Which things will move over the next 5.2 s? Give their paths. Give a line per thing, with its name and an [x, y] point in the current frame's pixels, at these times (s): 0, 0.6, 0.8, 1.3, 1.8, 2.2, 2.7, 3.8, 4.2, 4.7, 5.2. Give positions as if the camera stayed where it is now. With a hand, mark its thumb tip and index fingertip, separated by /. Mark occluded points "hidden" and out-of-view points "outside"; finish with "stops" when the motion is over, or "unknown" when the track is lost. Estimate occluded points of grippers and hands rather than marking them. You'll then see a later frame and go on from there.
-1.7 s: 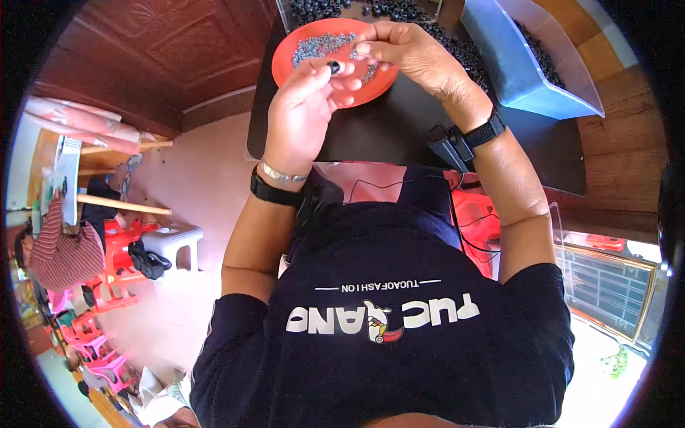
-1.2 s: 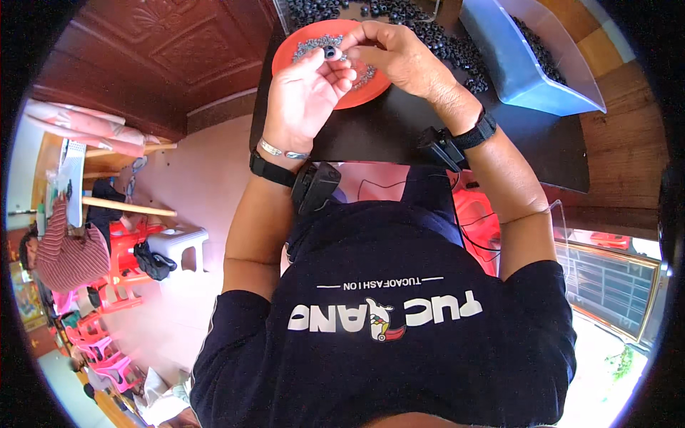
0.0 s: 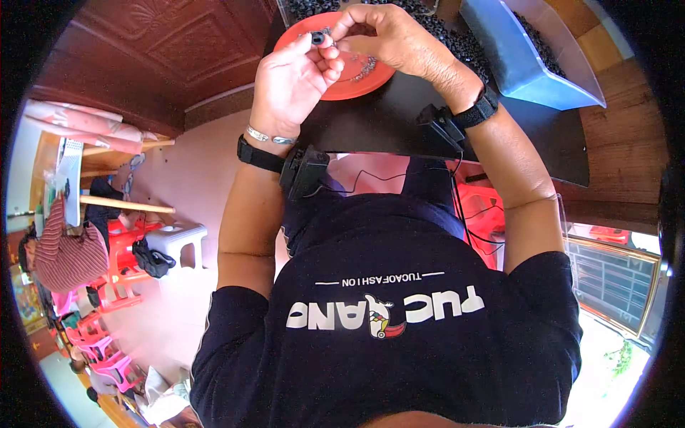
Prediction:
small black plastic socket: [318, 39] [307, 48] [307, 56] [284, 71] [288, 74] [316, 71] [363, 80] [370, 80] [373, 92] [364, 100] [347, 97]
tiny silver metal insert: hidden hidden hidden hidden hidden [341, 32] [363, 70] hidden hidden hidden hidden
left hand: [300, 35]/[322, 42] [294, 47]/[315, 52] [290, 55]/[313, 58] [268, 72]/[291, 74] [272, 75]/[296, 76] [299, 73]/[324, 75] [341, 74]/[366, 75] [351, 76]/[366, 77] [355, 85]/[375, 85] [350, 98]/[367, 102] [331, 96]/[352, 102]
right hand: [342, 40]/[334, 37] [358, 61]/[357, 52] [358, 54]/[356, 47] [353, 43]/[354, 35] [349, 45]/[347, 38] [351, 36]/[341, 34] [371, 68]/[358, 65] [373, 97]/[370, 71] [376, 103]/[373, 83] [387, 101]/[385, 74] [433, 47]/[429, 41]

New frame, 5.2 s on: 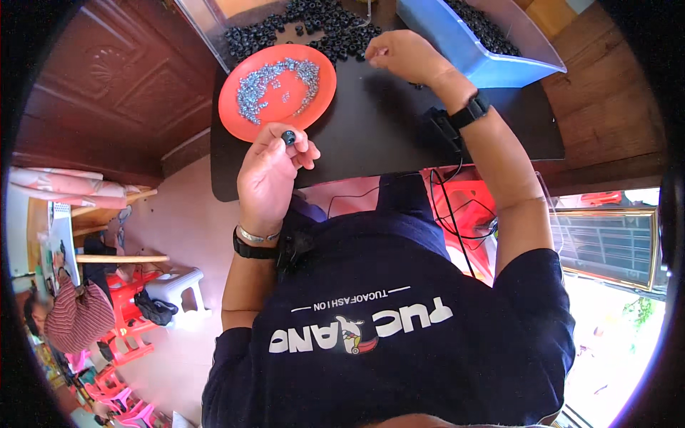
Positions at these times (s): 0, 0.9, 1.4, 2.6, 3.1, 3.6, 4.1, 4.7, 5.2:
small black plastic socket: [288, 137] [294, 141] [293, 142] [310, 130] [329, 123] [324, 124] [323, 130] [318, 131] [325, 130]
small black plastic cap: hidden hidden hidden [357, 70] [345, 97] [331, 115] [336, 109] [323, 118] [326, 119]
left hand: [272, 140]/[294, 140] [280, 143]/[298, 144] [278, 144]/[297, 145] [289, 129]/[313, 134] [307, 121]/[332, 124] [302, 123]/[327, 129] [300, 134]/[329, 128] [287, 132]/[321, 116] [295, 128]/[330, 112]
right hand: [375, 58]/[371, 53] [380, 51]/[376, 43] [399, 48]/[396, 49] [364, 64]/[350, 66] [354, 97]/[337, 89] [340, 117]/[323, 111] [344, 112]/[329, 104] [334, 117]/[317, 112] [336, 118]/[322, 114]

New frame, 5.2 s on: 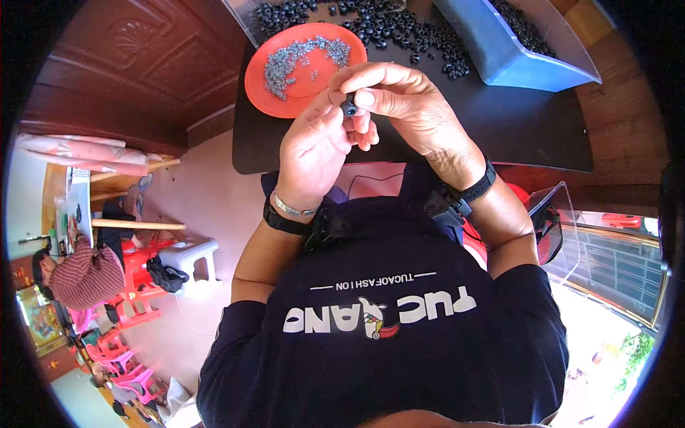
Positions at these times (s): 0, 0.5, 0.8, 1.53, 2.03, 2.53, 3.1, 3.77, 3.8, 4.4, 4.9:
small black plastic socket: [349, 108] [349, 105] [352, 108] [347, 108] [345, 109] [343, 122] hidden hidden hidden hidden hidden
small black plastic cap: [351, 97] [352, 97] [353, 102] [351, 103] [349, 103] [345, 116] hidden hidden hidden hidden hidden
left hand: [318, 104]/[356, 91] [328, 104]/[349, 90] [331, 104]/[349, 103] [332, 103]/[352, 103] [323, 106]/[346, 97] [332, 127]/[340, 119] [342, 139]/[336, 121] [261, 103]/[252, 93] [261, 103]/[251, 92] [252, 111]/[254, 104] [300, 100]/[307, 93]
right hand: [361, 96]/[347, 92] [356, 124]/[347, 89] [355, 124]/[352, 94] [356, 117]/[353, 99] [346, 136]/[345, 88] [343, 140]/[341, 104] [355, 132]/[347, 113] unknown

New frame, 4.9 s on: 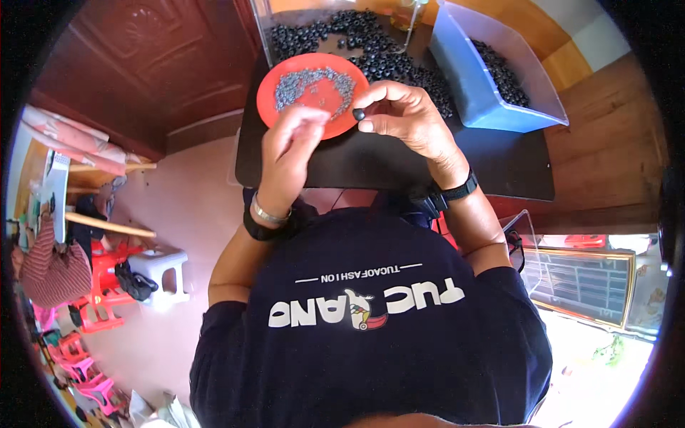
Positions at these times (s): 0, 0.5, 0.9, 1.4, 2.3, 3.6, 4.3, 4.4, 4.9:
small black plastic socket: [359, 113] [335, 123] [334, 129] [326, 128] [327, 129] [296, 138] [320, 110] [320, 111] [315, 116]
left hand: [315, 126]/[321, 120] [326, 122]/[338, 125] [321, 126]/[336, 130] [315, 125]/[332, 128] [314, 124]/[330, 124] [288, 139]/[299, 140] [309, 110]/[323, 113] [309, 110]/[323, 114] [310, 124]/[321, 127]
right hand: [361, 127]/[355, 108] [339, 136]/[333, 116] [340, 143]/[335, 124] [337, 139]/[335, 118] [331, 138]/[330, 117] [329, 104]/[326, 96] [326, 104]/[322, 100] [326, 107]/[321, 103] [325, 126]/[322, 125]

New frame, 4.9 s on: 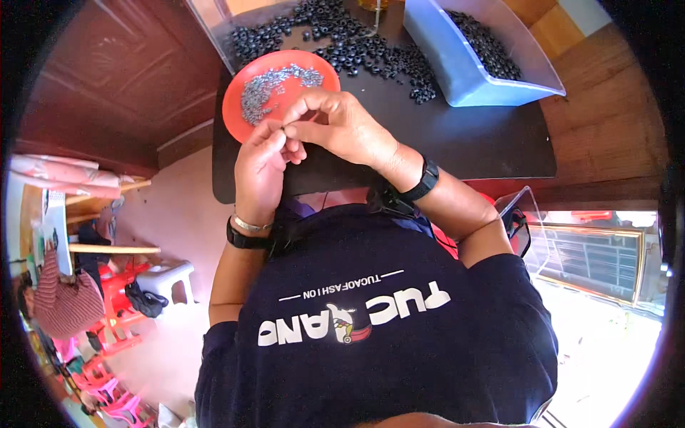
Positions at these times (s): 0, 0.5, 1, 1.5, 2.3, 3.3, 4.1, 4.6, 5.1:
small black plastic socket: [280, 121] [275, 127] [283, 127] [286, 129] [291, 129] [297, 126] [309, 135] [316, 136] [316, 138]
small black plastic cap: hidden hidden hidden [298, 119] [304, 122] [303, 121] [309, 126] [317, 128] [316, 132]
tiny silver metal insert: [280, 120] [275, 127] [284, 127] [286, 128] [291, 128] hidden hidden hidden hidden
left hand: [276, 131]/[289, 132] [265, 131]/[283, 129] [273, 130]/[290, 131] [270, 130]/[293, 132] [276, 131]/[297, 133] [293, 132]/[297, 126] [288, 129]/[306, 125] [300, 133]/[319, 127] [295, 137]/[319, 126]
right hand: [292, 131]/[288, 131] [398, 74]/[399, 68] [374, 75]/[368, 69] [309, 121]/[297, 112] [313, 126]/[298, 116] [310, 129]/[304, 116] [316, 145]/[310, 121] [319, 153]/[316, 122] [316, 151]/[316, 125]

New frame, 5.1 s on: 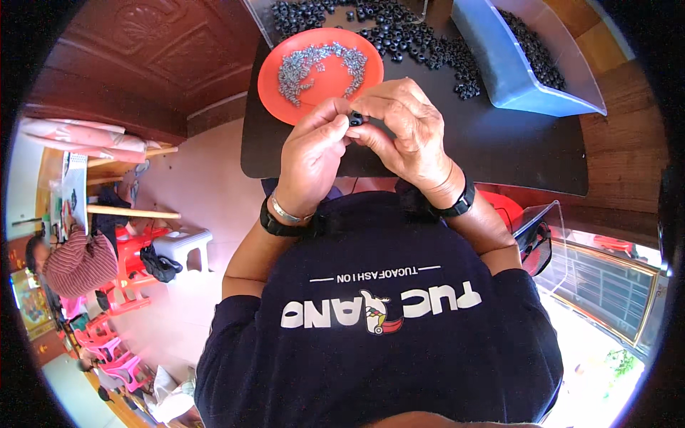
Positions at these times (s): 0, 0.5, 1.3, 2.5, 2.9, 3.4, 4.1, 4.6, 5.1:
small black plastic socket: [355, 120] [373, 108] [406, 88] hidden hidden hidden hidden hidden hidden
small black plastic socket: hidden hidden hidden [403, 39] [359, 98] [346, 109] [297, 122] [294, 129] [297, 128]
left hand: [334, 117]/[359, 108] [337, 114]/[360, 113] [327, 117]/[348, 118] [305, 115]/[324, 117] [348, 98]/[364, 97] [328, 103]/[357, 101] [288, 125]/[304, 122] stops
right hand: [354, 133]/[357, 107] [354, 132]/[354, 111] [408, 98]/[415, 72] [407, 49]/[404, 36] [365, 110]/[352, 89] [351, 125]/[344, 101] [358, 68]/[355, 57] [330, 68]/[327, 63] [338, 60]/[335, 58]

